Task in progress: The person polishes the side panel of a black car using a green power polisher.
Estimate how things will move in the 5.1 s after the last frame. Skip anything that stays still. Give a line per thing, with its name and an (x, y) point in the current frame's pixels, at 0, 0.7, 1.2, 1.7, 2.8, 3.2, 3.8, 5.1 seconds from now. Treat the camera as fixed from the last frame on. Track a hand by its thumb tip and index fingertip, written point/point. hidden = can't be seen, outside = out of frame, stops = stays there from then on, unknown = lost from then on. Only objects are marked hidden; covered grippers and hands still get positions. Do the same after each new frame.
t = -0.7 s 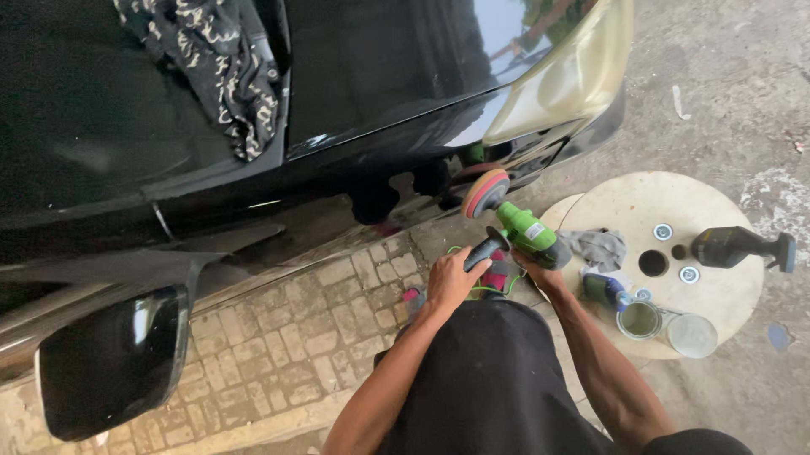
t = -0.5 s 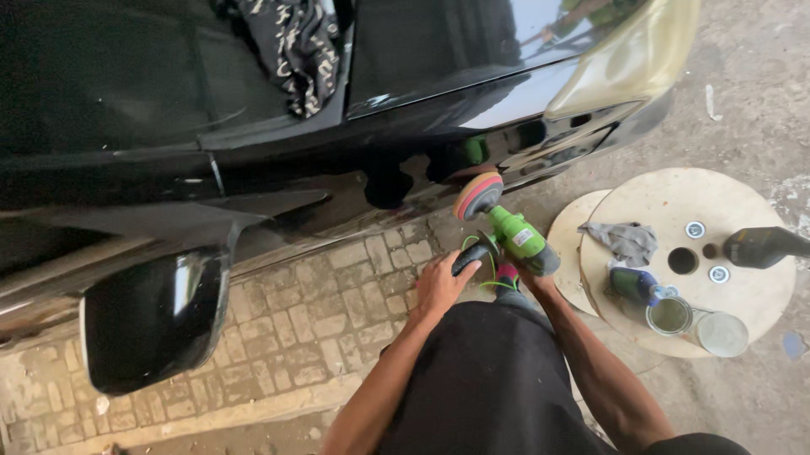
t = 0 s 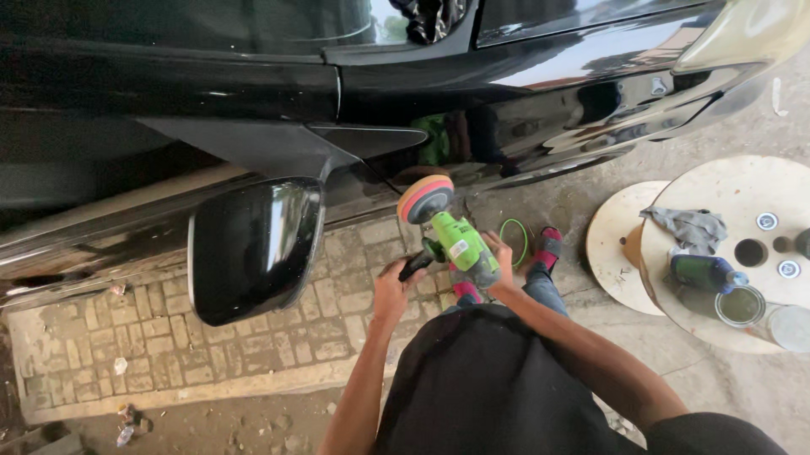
green power polisher: (451, 235) (438, 235) (414, 227) (427, 221) (519, 195) (609, 175) (467, 199) (548, 180)
left hand: (424, 270)/(413, 256) (406, 273)/(396, 264) (388, 266)/(380, 262) (401, 264)/(392, 260) (495, 232)/(471, 232) (585, 199)/(552, 192) (435, 237)/(413, 234) (519, 215)/(490, 212)
right hand: (465, 261)/(471, 243) (456, 263)/(461, 244) (438, 256)/(440, 226) (452, 251)/(454, 227) (533, 238)/(540, 215) (580, 214)/(589, 200) (478, 240)/(484, 216) (539, 218)/(547, 203)

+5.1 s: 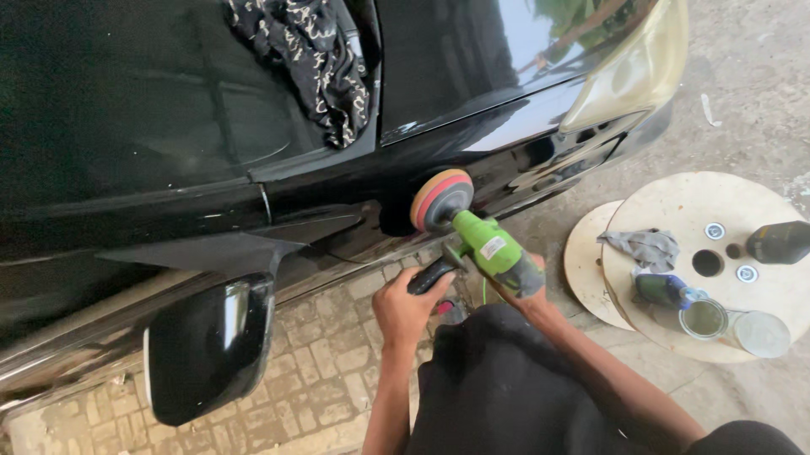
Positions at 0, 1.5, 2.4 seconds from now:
green power polisher: (478, 235) (491, 225) (320, 274)
left hand: (448, 275)/(425, 274) (457, 267)/(431, 263) (315, 317)/(303, 316)
right hand: (481, 268)/(486, 252) (493, 257)/(498, 239) (351, 295)/(346, 264)

